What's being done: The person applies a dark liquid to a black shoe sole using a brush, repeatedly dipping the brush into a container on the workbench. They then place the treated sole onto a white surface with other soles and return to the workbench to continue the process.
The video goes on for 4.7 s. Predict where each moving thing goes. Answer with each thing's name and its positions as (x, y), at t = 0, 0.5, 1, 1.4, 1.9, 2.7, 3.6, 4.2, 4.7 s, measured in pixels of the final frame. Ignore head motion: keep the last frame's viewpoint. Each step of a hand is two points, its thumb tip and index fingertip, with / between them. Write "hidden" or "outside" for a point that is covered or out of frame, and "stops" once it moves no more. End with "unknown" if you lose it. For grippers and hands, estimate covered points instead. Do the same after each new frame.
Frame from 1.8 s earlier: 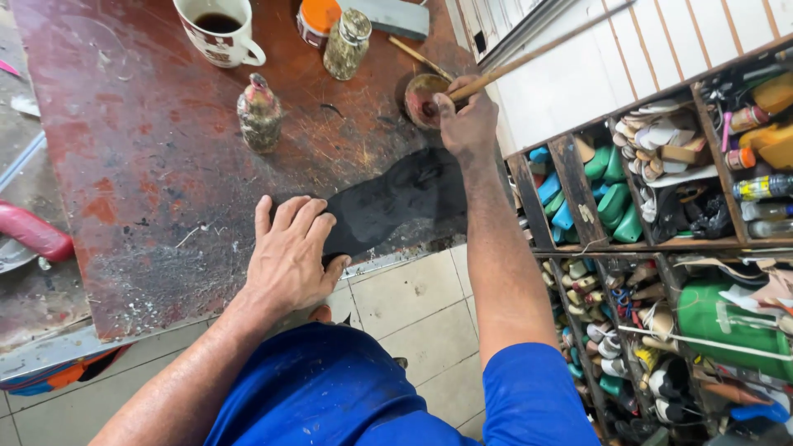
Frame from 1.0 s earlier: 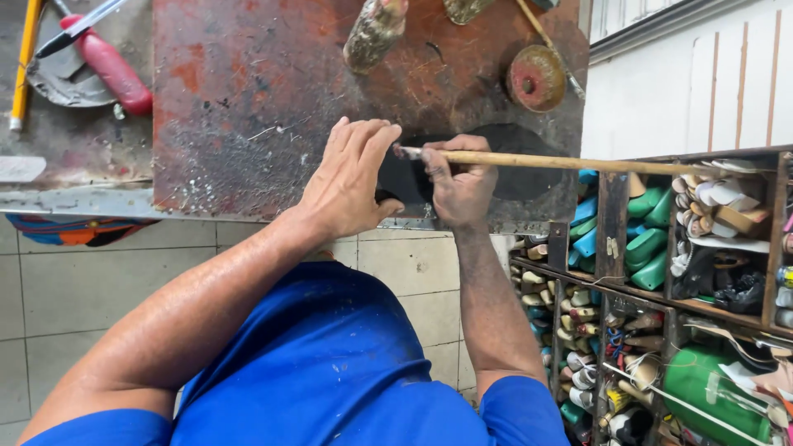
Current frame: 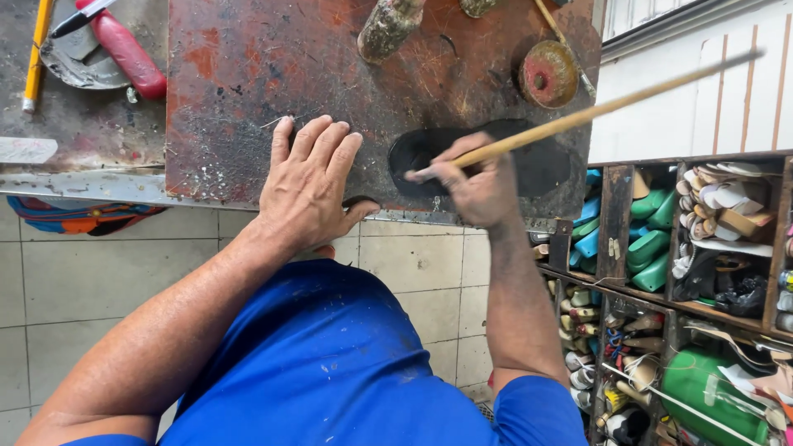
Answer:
long wooden-handled brush: (585, 115) (575, 140) (559, 171) (600, 118) (565, 177) (693, 37) (580, 100) (557, 80) (635, 128)
left hand: (370, 211)/(358, 136) (371, 210)/(360, 137) (372, 211)/(361, 141) (372, 209)/(361, 141) (369, 212)/(362, 141) (379, 201)/(360, 143) (362, 169)/(355, 141) (368, 164)/(359, 143) (370, 163)/(360, 146)
right hand: (432, 157)/(446, 154) (421, 134)/(436, 137) (417, 149)/(427, 156) (441, 153)/(454, 154) (436, 161)/(451, 162) (565, 57)/(577, 67) (449, 162)/(462, 148) (446, 165)/(454, 159) (507, 178)/(519, 173)

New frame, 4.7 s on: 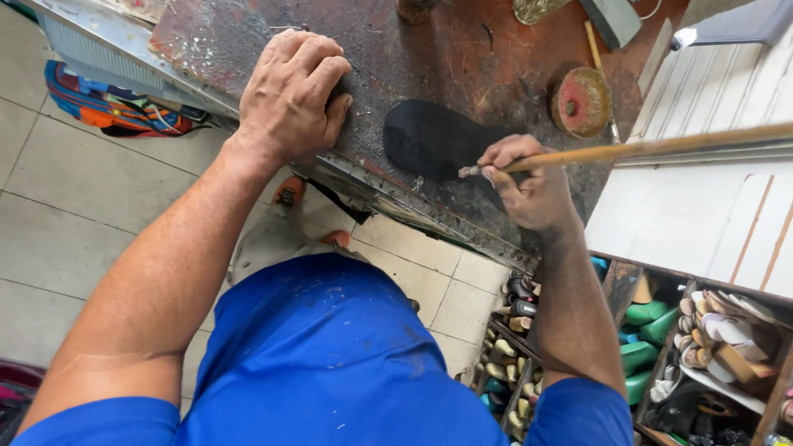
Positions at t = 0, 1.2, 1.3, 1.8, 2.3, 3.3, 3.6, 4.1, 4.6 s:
long wooden-handled brush: (632, 150) (562, 237) (576, 263) (513, 270) (513, 223) (548, 249) (526, 218) (652, 238) (721, 296)
left hand: (349, 96)/(342, 70) (316, 96)/(324, 70) (314, 95)/(325, 70) (317, 91)/(331, 69) (314, 94)/(328, 74) (317, 92)/(331, 71) (316, 93)/(331, 74) (318, 105)/(340, 68) (549, 148)/(594, 59)
right hand: (485, 169)/(498, 166) (435, 155)/(444, 172) (474, 160)/(481, 176) (408, 147)/(415, 165) (386, 107)/(390, 120) (409, 145)/(419, 156) (393, 113)/(403, 125) (495, 168)/(504, 173) (630, 187)/(636, 186)

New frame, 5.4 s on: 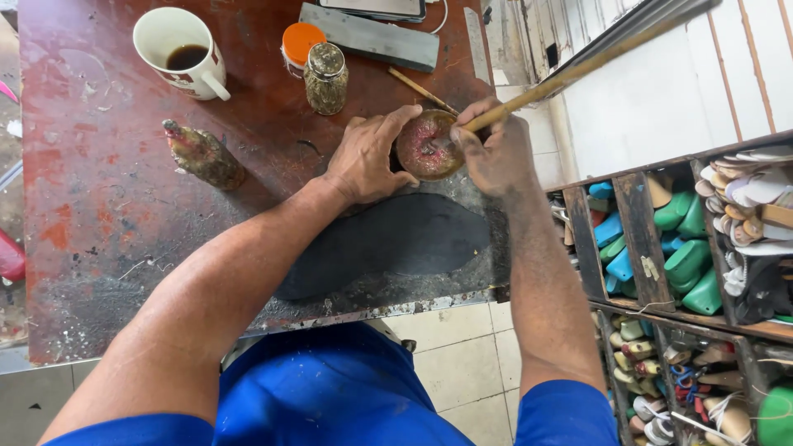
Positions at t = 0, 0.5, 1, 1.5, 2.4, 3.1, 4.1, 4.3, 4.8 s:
long wooden-handled brush: (564, 77) (564, 107) (571, 99) (554, 282) (475, 271) (374, 232) (535, 369) (504, 384) (600, 328)
left hand: (418, 188)/(418, 105) (419, 189)/(416, 107) (415, 185)/(411, 110) (401, 196)/(392, 131) (267, 308)/(258, 236) (270, 303)/(243, 230) (270, 305)/(257, 235) (270, 306)/(259, 237) (274, 301)/(263, 239)
right hand: (454, 131)/(459, 126) (476, 126)/(484, 127) (459, 129)/(467, 127) (450, 273)/(470, 271) (370, 229)/(388, 234) (253, 256)/(266, 253) (413, 293)/(414, 312) (382, 311)/(396, 321) (489, 252)/(496, 256)

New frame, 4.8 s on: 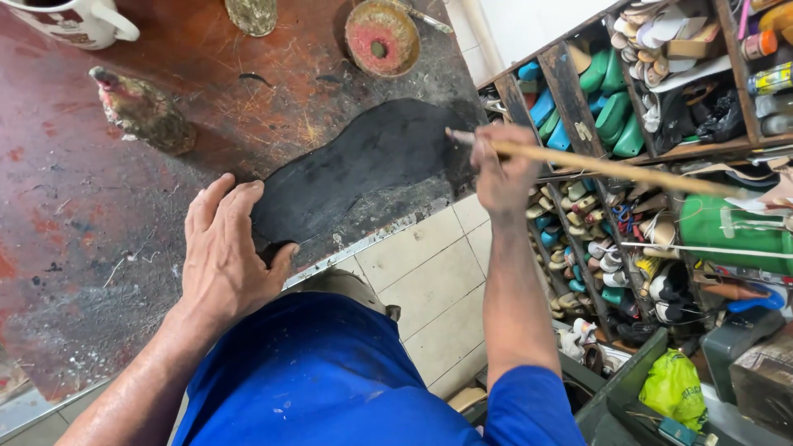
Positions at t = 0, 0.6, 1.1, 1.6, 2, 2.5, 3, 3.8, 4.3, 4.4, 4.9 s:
long wooden-handled brush: (601, 166) (614, 127) (603, 115) (593, 157) (586, 190) (522, 275) outside (539, 276) (613, 15) outside outside
left hand: (290, 251)/(258, 188) (293, 249)/(267, 194) (293, 250)/(267, 198) (293, 248)/(267, 197) (291, 251)/(266, 200) (287, 254)/(263, 203) (243, 248)/(232, 182) (280, 242)/(237, 161) (398, 78)/outside (387, 81)/outside (388, 74)/outside
right hand: (483, 134)/(491, 135) (488, 113)/(500, 115) (485, 104)/(498, 105) (479, 117)/(489, 120) (484, 134)/(491, 140) (438, 178)/(436, 189) (279, 258)/(292, 260) (477, 152)/(478, 153) (430, 40)/(434, 39) (424, 25)/(428, 30) (456, 6)/outside

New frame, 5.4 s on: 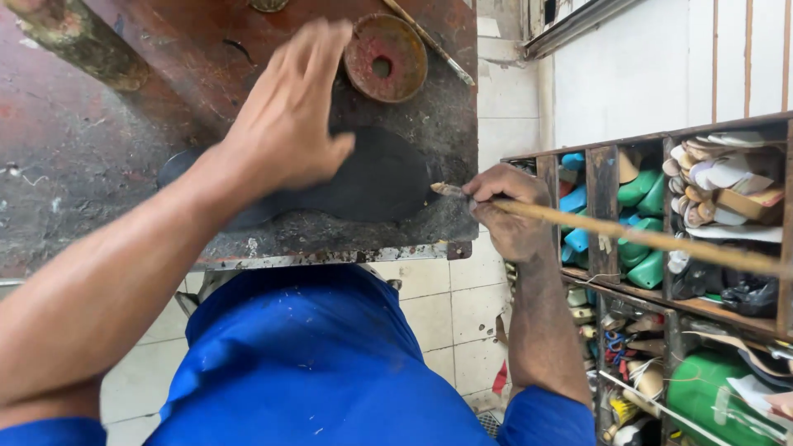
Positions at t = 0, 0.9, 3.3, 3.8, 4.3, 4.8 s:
long wooden-handled brush: (607, 228) (609, 253) (321, 55) (321, 55) (321, 55) hidden
black shoe sole: (307, 181) (305, 181) (59, 394) outside outside outside
left hand: (351, 141)/(344, 24) (330, 224)/(332, 114) outside outside outside outside
right hand: (469, 205)/(475, 201) (481, 246)/(491, 233) (304, 291)/(296, 287) (187, 351)/(185, 353) (198, 318)/(194, 311) (37, 303)/(42, 301)

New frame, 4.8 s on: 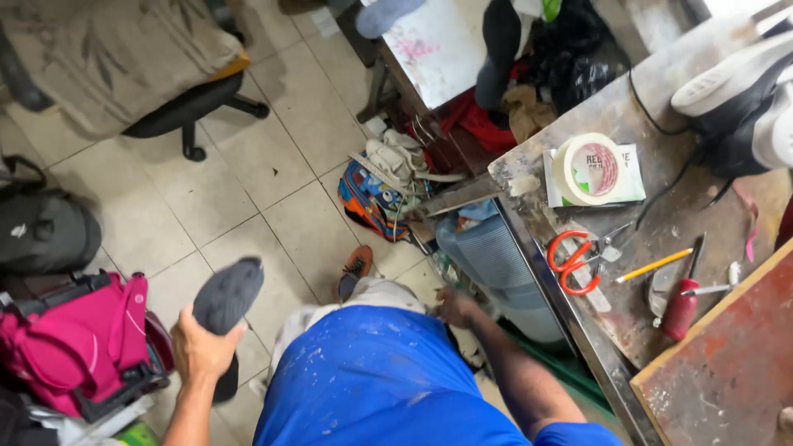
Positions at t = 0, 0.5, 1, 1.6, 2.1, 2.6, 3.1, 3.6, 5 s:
black shoe sole: (226, 320) (382, 58) (436, 23) (432, 30) (432, 30) (432, 30) (428, 24) stops
black shoe sole: (498, 52) (498, 52) (498, 52) (494, 53) (478, 62) (465, 69) (457, 75) (453, 67) (453, 47)
left hand: (245, 327)/(191, 306) (391, 78)/(364, 29) (444, 39)/outside (350, 59)/(368, 28) (222, 93)/(214, 69) (384, 59)/(370, 64) (395, 14)/(389, 30) (405, 55)/(403, 74) (416, 39)/(423, 64)
right hand: (442, 299)/(439, 297) (442, 314)/(448, 314) (392, 238)/(394, 238) (468, 73)/(509, 86) (449, 72)/(483, 92) (429, 81)/(463, 105) (415, 95)/(440, 112) (408, 99)/(430, 104) (390, 275)/(407, 283)

